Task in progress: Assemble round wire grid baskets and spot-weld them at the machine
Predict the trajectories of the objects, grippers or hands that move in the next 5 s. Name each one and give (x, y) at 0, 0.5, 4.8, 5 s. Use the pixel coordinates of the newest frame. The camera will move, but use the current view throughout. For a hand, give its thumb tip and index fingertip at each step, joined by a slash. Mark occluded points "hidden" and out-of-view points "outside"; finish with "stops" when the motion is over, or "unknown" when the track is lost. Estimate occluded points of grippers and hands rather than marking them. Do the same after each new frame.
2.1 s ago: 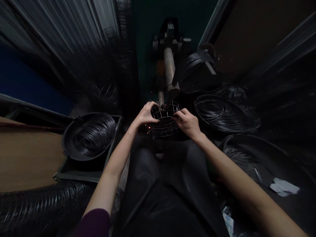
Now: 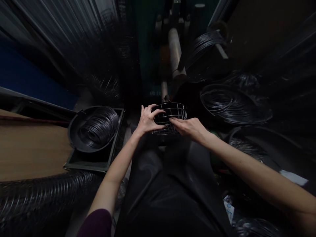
round wire grid basket: hidden hidden (161, 158) (166, 150)
left hand: (164, 126)/(164, 113) (164, 120)/(165, 105) (126, 152)/(127, 148) (152, 137)/(152, 132)
right hand: (177, 125)/(169, 119) (175, 118)/(170, 115) unknown

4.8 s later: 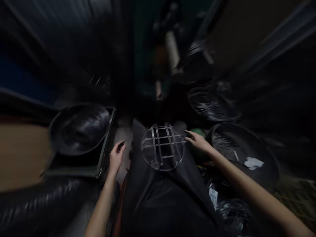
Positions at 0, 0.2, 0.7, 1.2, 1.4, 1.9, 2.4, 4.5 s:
round wire grid basket: (163, 147) (168, 140) (172, 143) (184, 140) (184, 140) (178, 141) (178, 140) (184, 138)
thin wire ring: hidden hidden hidden (220, 102) (203, 115) (176, 137) (177, 139) hidden
left hand: (128, 141)/(127, 138) (159, 125)/(158, 121) (168, 122)/(166, 122) (188, 110)/(185, 102) (188, 113)/(188, 110) (158, 126)/(158, 121) (163, 131)/(159, 124) (76, 121)/(71, 129)

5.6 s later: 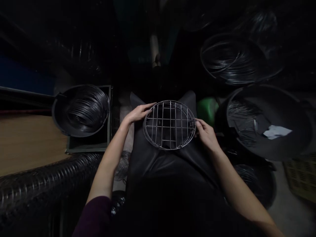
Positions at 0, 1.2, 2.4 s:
round wire grid basket: (169, 125) (168, 115) (170, 116)
thin wire ring: (169, 125) (168, 115) (170, 116)
left hand: (155, 111)/(158, 104) (147, 106)/(148, 101) (144, 107)/(143, 101)
right hand: (195, 121)/(190, 119) (187, 113)/(185, 109) (189, 128)/(189, 119)

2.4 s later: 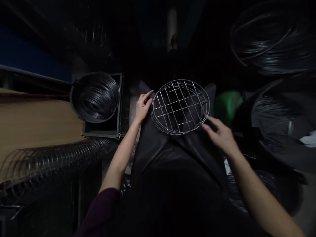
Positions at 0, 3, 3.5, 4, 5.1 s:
round wire grid basket: (180, 107) (181, 105) (176, 105) (181, 103) (175, 84)
short wire pieces: hidden hidden hidden (285, 108) (174, 87)
left hand: (152, 95)/(152, 88) (174, 117)/(183, 92) (156, 121)/(139, 96) (172, 114)/(172, 85) (164, 97)/(164, 71)
right hand: (200, 122)/(202, 112) (256, 102)/(263, 103) unknown

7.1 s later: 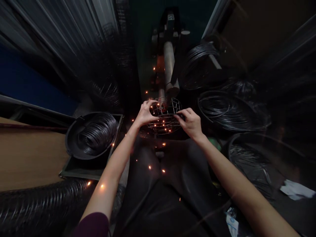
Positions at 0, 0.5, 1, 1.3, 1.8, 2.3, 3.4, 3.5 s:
round wire grid basket: (165, 117) (162, 113) (159, 119) (162, 126) (168, 131) (168, 126) (168, 121) (166, 117)
short wire pieces: hidden (196, 114) (196, 156) (195, 160) hidden hidden hidden hidden
left hand: (159, 119)/(158, 104) (156, 119)/(145, 98) (151, 126)/(137, 107) (156, 136)/(149, 115) (163, 140)/(164, 125) (163, 133)/(162, 117) (163, 123)/(160, 109) (162, 121)/(159, 106)
right hand: (175, 114)/(176, 115) (197, 115)/(192, 115) (198, 158)/(196, 156) (200, 166)/(194, 160) (170, 132)/(173, 135) (170, 131)/(165, 125) (173, 121)/(171, 117) (175, 117)/(175, 116)

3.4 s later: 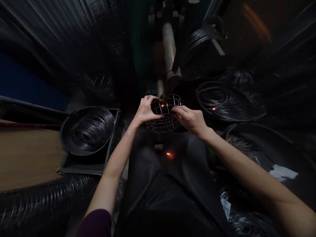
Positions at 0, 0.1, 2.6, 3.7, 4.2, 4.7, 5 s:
round wire grid basket: (166, 113) (165, 110) (166, 129) (166, 122) (167, 124) (167, 115) (165, 113)
left hand: (162, 116)/(158, 101) (161, 113)/(157, 98) (160, 137)/(155, 115) (160, 133)/(160, 116) (161, 134)/(160, 117) (160, 124)/(159, 108) (160, 121)/(159, 104)
right hand: (173, 113)/(170, 109) (174, 109)/(174, 108) (234, 147)/(238, 151) (185, 139)/(184, 137) (171, 131)/(165, 127) (171, 120)/(165, 117) (170, 116)/(164, 112)

